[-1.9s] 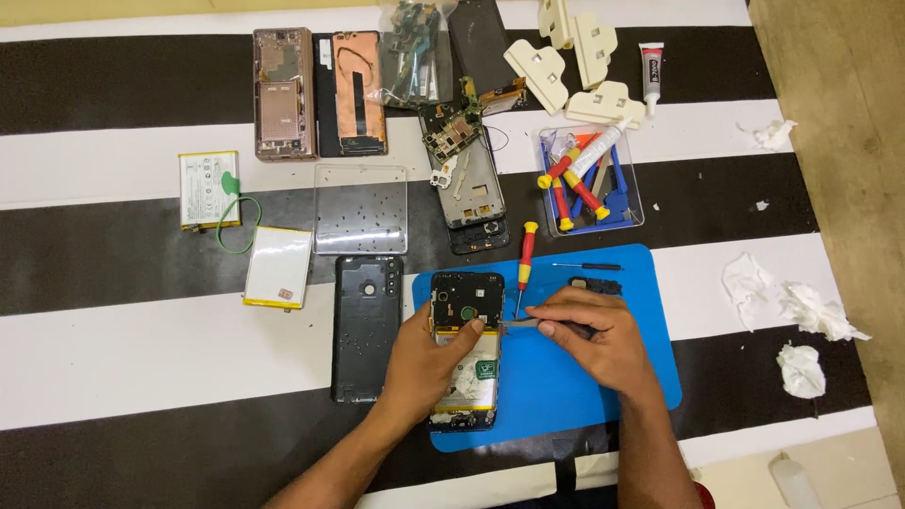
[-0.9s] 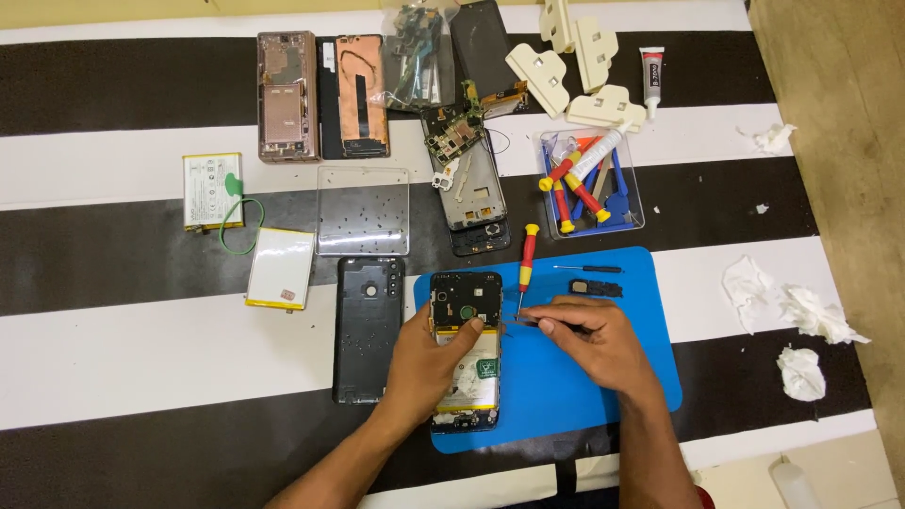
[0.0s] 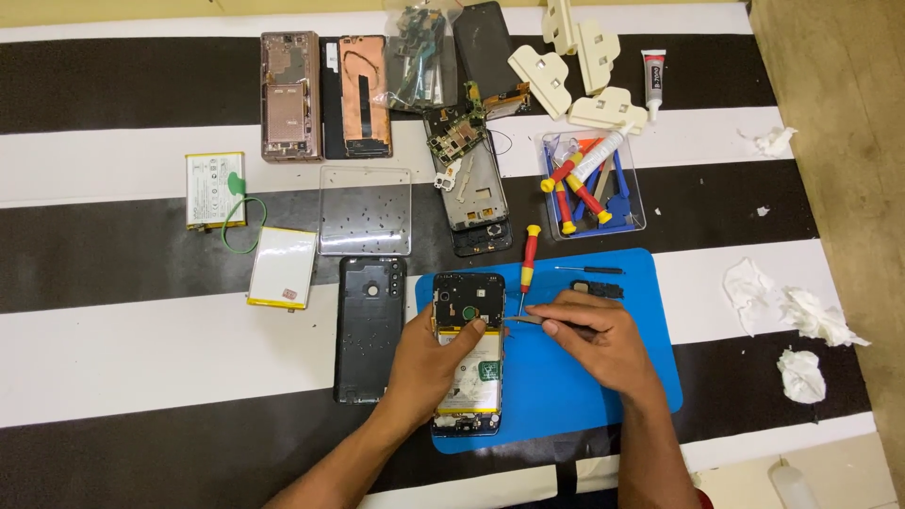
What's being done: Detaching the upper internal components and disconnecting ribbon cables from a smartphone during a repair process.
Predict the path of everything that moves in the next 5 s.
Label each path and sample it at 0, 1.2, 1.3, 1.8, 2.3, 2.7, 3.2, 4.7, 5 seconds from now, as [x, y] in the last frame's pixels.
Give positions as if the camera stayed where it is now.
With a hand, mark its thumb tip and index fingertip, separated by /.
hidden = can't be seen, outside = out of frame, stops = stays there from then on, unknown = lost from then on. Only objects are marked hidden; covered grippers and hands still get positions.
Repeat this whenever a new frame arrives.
metal tweezers: [544, 322] [548, 323] [545, 324] [543, 329] [543, 328] [543, 327] [547, 321] [550, 300] [549, 299]
red and yellow screwdriver: [529, 263] [529, 263] [529, 263] [529, 263] [529, 263] [529, 263] [529, 263] [548, 261] [547, 261]
right hand: [544, 327]/[529, 307] [548, 327]/[534, 309] [545, 329]/[531, 311] [540, 334]/[524, 316] [541, 335]/[528, 317] [544, 331]/[531, 314] [547, 327]/[535, 308] [557, 298]/[545, 303] [559, 300]/[545, 303]

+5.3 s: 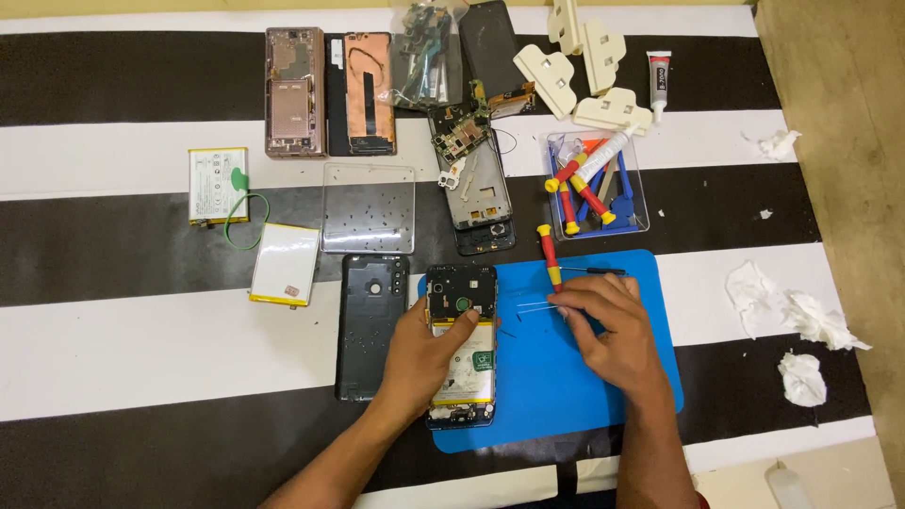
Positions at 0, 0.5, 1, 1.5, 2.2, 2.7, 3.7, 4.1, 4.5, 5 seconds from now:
opened smartphone with exposed battery: [461, 345] [456, 342] [455, 339] [457, 342] [458, 343] [463, 346] [403, 307] [421, 315] stops
metal tweezers: [552, 304] [557, 305] [557, 285] [551, 281] [552, 280] [548, 312] [522, 317] [515, 324] stops
left hand: [480, 318]/[474, 315] [473, 316]/[466, 315] [475, 312]/[469, 314] [480, 315]/[473, 313] [478, 315]/[472, 311] [484, 321]/[474, 312] [415, 269]/[409, 272] [438, 279]/[432, 279] [445, 282]/[437, 283] [447, 279]/[438, 278]
right hand: [560, 301]/[548, 302] [568, 305]/[557, 304] [570, 289]/[557, 285] [562, 285]/[549, 280] [564, 285]/[551, 281] [544, 313]/[539, 309] [528, 316]/[516, 317] [522, 321]/[513, 326] stops

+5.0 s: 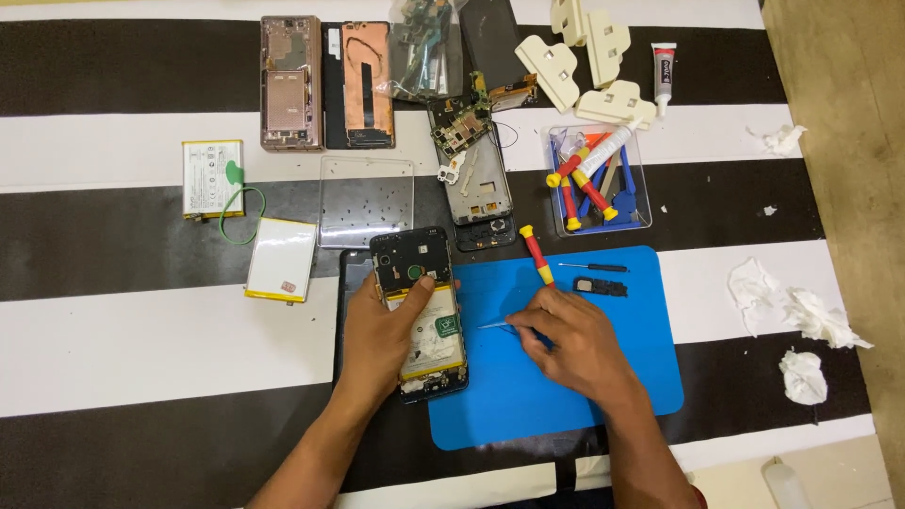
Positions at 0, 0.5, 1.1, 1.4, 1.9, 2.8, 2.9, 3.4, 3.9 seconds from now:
opened smartphone with exposed battery: [420, 314] [431, 323] [468, 351] [466, 349] [466, 349] [466, 351] [466, 351] [464, 350] [461, 343]
metal tweezers: [513, 324] [531, 320] [538, 315] [538, 316] [538, 318] [534, 312] stops
left hand: [446, 276]/[437, 274] [450, 294]/[440, 294] [484, 320]/[482, 316] [484, 320]/[480, 314] [482, 321]/[480, 315] [481, 316]/[481, 314] [479, 314]/[480, 313] [475, 309]/[475, 309] [474, 310]/[468, 310]
right hand: [520, 321]/[511, 327] [530, 319]/[522, 320] [533, 318]/[528, 314] [532, 318]/[528, 313] [531, 319]/[527, 316] [531, 312]/[526, 308] [530, 313]/[525, 307] [535, 307]/[523, 303] [533, 312]/[526, 299]

